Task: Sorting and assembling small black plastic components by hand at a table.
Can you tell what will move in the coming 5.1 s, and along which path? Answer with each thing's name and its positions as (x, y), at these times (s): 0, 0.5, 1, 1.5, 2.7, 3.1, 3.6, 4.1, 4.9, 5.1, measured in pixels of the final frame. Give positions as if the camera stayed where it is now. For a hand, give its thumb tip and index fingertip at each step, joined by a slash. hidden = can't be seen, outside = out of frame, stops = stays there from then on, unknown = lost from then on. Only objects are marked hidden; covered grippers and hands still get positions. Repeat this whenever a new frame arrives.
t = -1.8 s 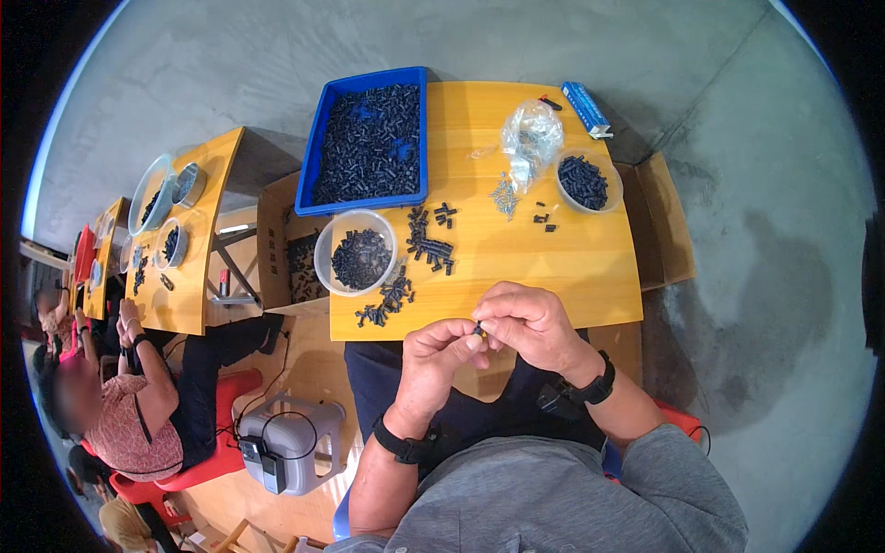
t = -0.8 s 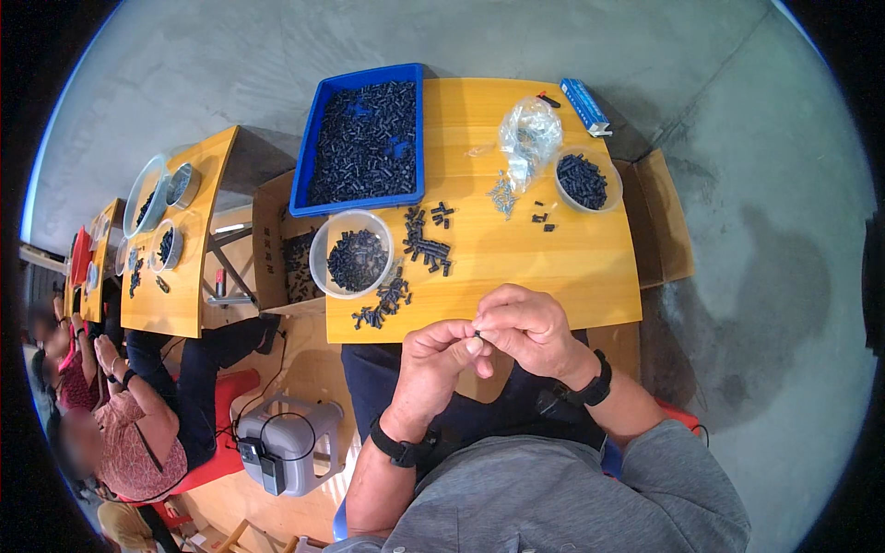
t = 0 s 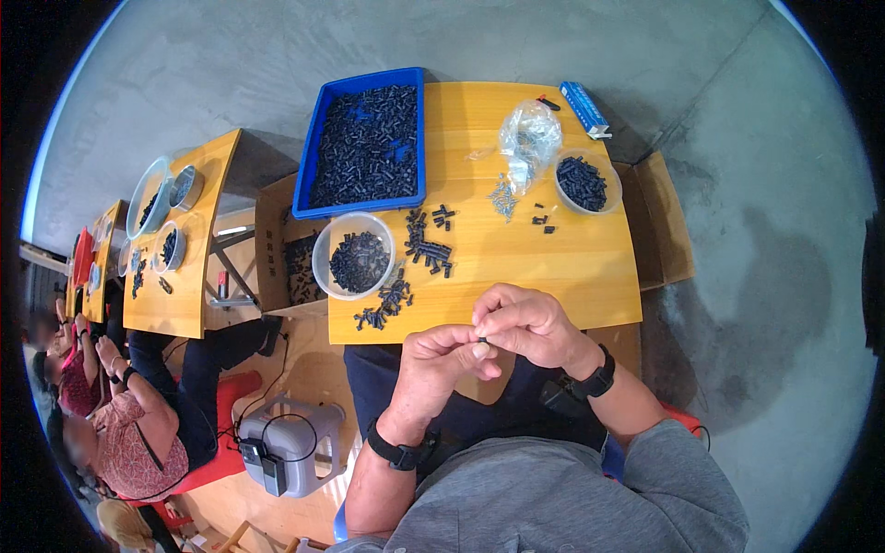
small black plastic component: (481, 339) (481, 336) (480, 334) (473, 325) hidden hidden (473, 322) (475, 329) hidden hidden
left hand: (481, 348)/(489, 337) (483, 345)/(489, 334) (481, 343)/(487, 332) (474, 338)/(475, 326) (472, 337)/(475, 325) (475, 336)/(481, 325) (473, 335)/(477, 327) (475, 338)/(483, 337) (485, 349)/(497, 338) (477, 356)/(489, 345)
right hand: (491, 340)/(483, 335) (490, 340)/(479, 333) (488, 336)/(479, 331) (489, 313)/(484, 346) (475, 321)/(472, 321) (477, 320)/(476, 322) (484, 298)/(481, 322) (480, 302)/(480, 357) (467, 327)/(495, 362) (467, 335)/(482, 364)

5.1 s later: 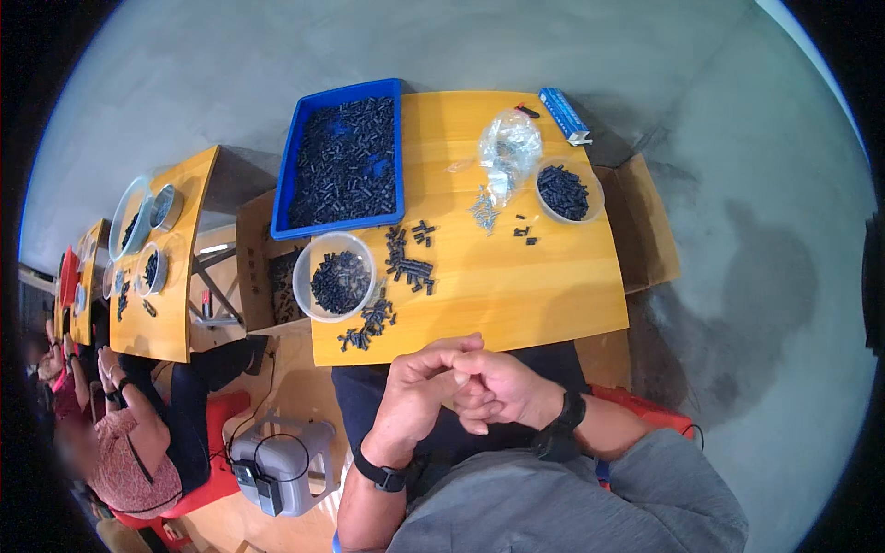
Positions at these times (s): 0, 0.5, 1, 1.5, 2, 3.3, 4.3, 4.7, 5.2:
small black plastic sleeve: (429, 288) (429, 288) (429, 288) (429, 288) hidden (453, 306) (433, 314) stops
left hand: (465, 375)/(476, 364) (461, 355)/(461, 334) (437, 330)/(439, 326) (430, 322)/(434, 323) (429, 320)/(434, 321) (431, 323)/(433, 313) (435, 319)/(440, 318) stops
right hand: (454, 354)/(471, 383) (530, 243)/(536, 269) (538, 214)/(541, 215) (496, 242)/(494, 239) (435, 290)/(446, 281) (460, 312)/(453, 308) (498, 254)/(494, 248) (497, 237)/(496, 237) (493, 250)/(492, 253)

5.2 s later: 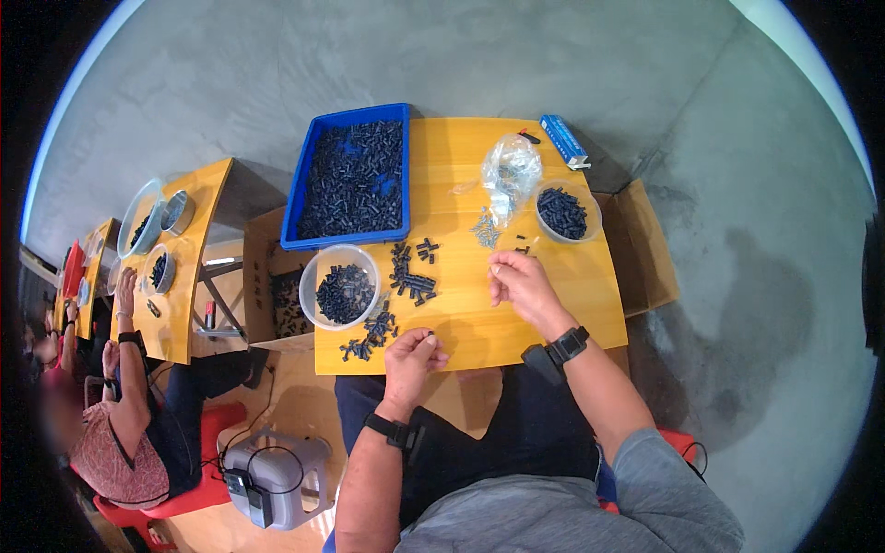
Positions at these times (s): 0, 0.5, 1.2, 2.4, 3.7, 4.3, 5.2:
small black plastic sleeve: (431, 332) (462, 352) (463, 355) (471, 354) (476, 361) (466, 351) (464, 355)
left hand: (433, 338)/(439, 337) (459, 357)/(465, 352) (462, 363)/(466, 358) unknown
right hand: (493, 267)/(492, 270) (477, 323)/(471, 328) (474, 352)/(469, 352) (484, 355)/(482, 351) (525, 256)/(524, 258) (521, 256)/(520, 255) (476, 348)/(467, 341)

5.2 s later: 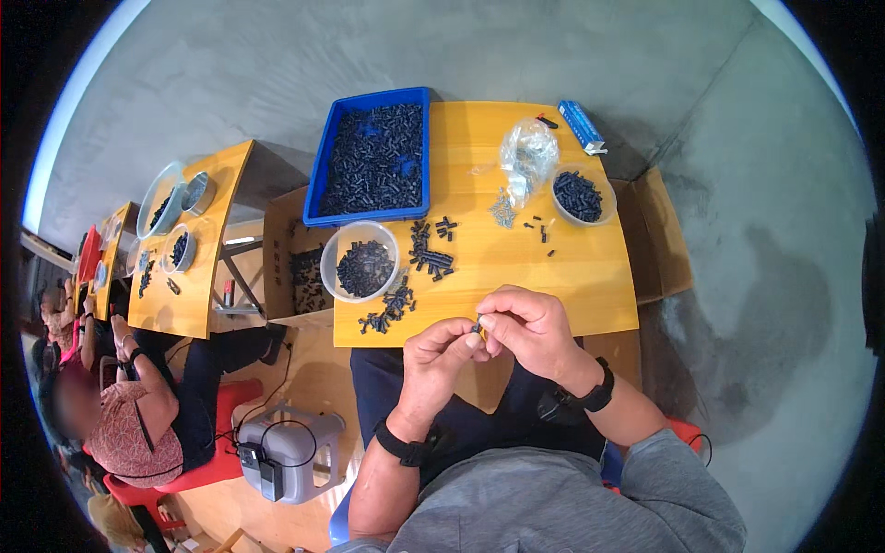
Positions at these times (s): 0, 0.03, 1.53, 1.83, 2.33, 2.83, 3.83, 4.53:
right hand: (488, 322)/(480, 314) (488, 322)/(479, 315) (493, 322)/(483, 318) (494, 324)/(484, 321) (488, 328)/(482, 322) (497, 328)/(485, 324) (500, 290)/(491, 312) (484, 305)/(489, 354)

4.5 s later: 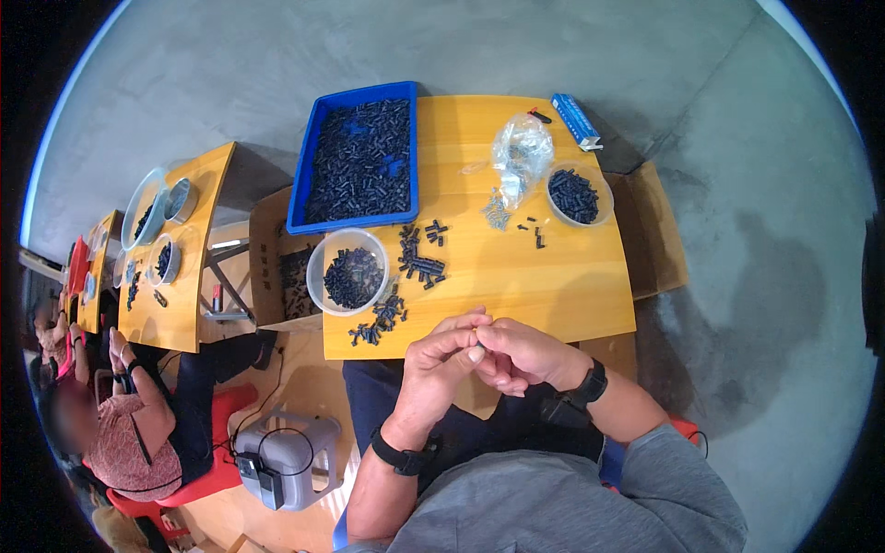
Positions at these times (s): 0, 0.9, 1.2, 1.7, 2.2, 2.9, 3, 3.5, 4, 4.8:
left hand: (482, 354)/(492, 339) (484, 346)/(482, 317) (454, 342)/(454, 331) (444, 331)/(446, 331) (452, 337)/(455, 333) (461, 365)/(465, 361) (460, 363)/(465, 361) (454, 356)/(457, 355) (447, 349)/(450, 348) (449, 333)/(457, 334)
right hand: (481, 321)/(487, 369) (505, 295)/(515, 323) (577, 201)/(591, 212) (527, 227)/(529, 228) (522, 255)/(520, 253) (425, 300)/(427, 301) (435, 290)/(437, 292) (437, 294)/(438, 292) (447, 298)/(450, 296) (471, 337)/(461, 325)

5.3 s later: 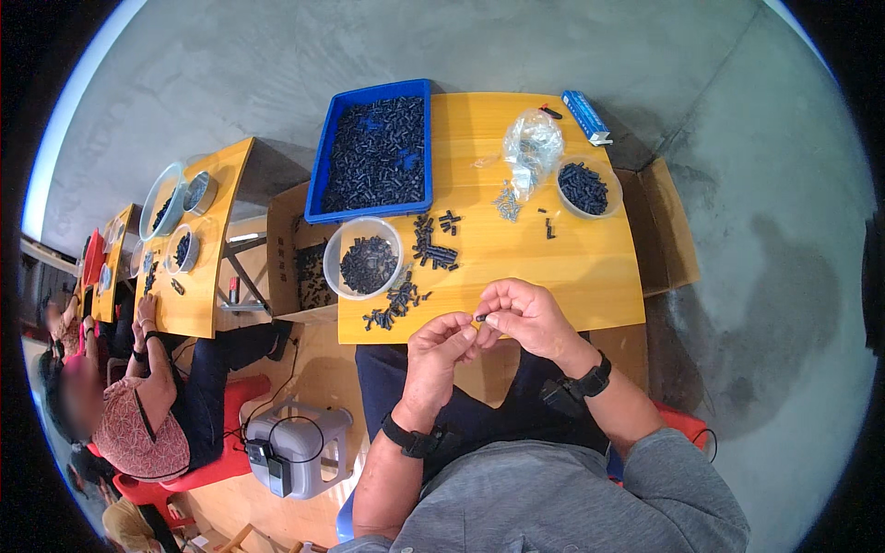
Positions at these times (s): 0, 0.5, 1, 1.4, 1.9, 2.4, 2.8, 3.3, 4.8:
small black plastic sleeve: (480, 318) (474, 318) (468, 309) (463, 301) (456, 309) (460, 310) (463, 310) (464, 314) (488, 341)
left hand: (470, 326)/(475, 322) (469, 321)/(475, 313) (466, 313)/(474, 311) (464, 306)/(470, 301) (458, 316)/(460, 312) (462, 315)/(464, 312) (463, 314)/(464, 312) (466, 321)/(468, 318) (486, 350)/(490, 340)
right hand: (493, 316)/(483, 304) (484, 321)/(480, 314) (479, 316)/(478, 310) (475, 310)/(473, 301) (511, 218)/(512, 221) (512, 229)/(511, 224) (496, 211)/(494, 208) (481, 192)/(479, 191) (505, 338)/(494, 337)

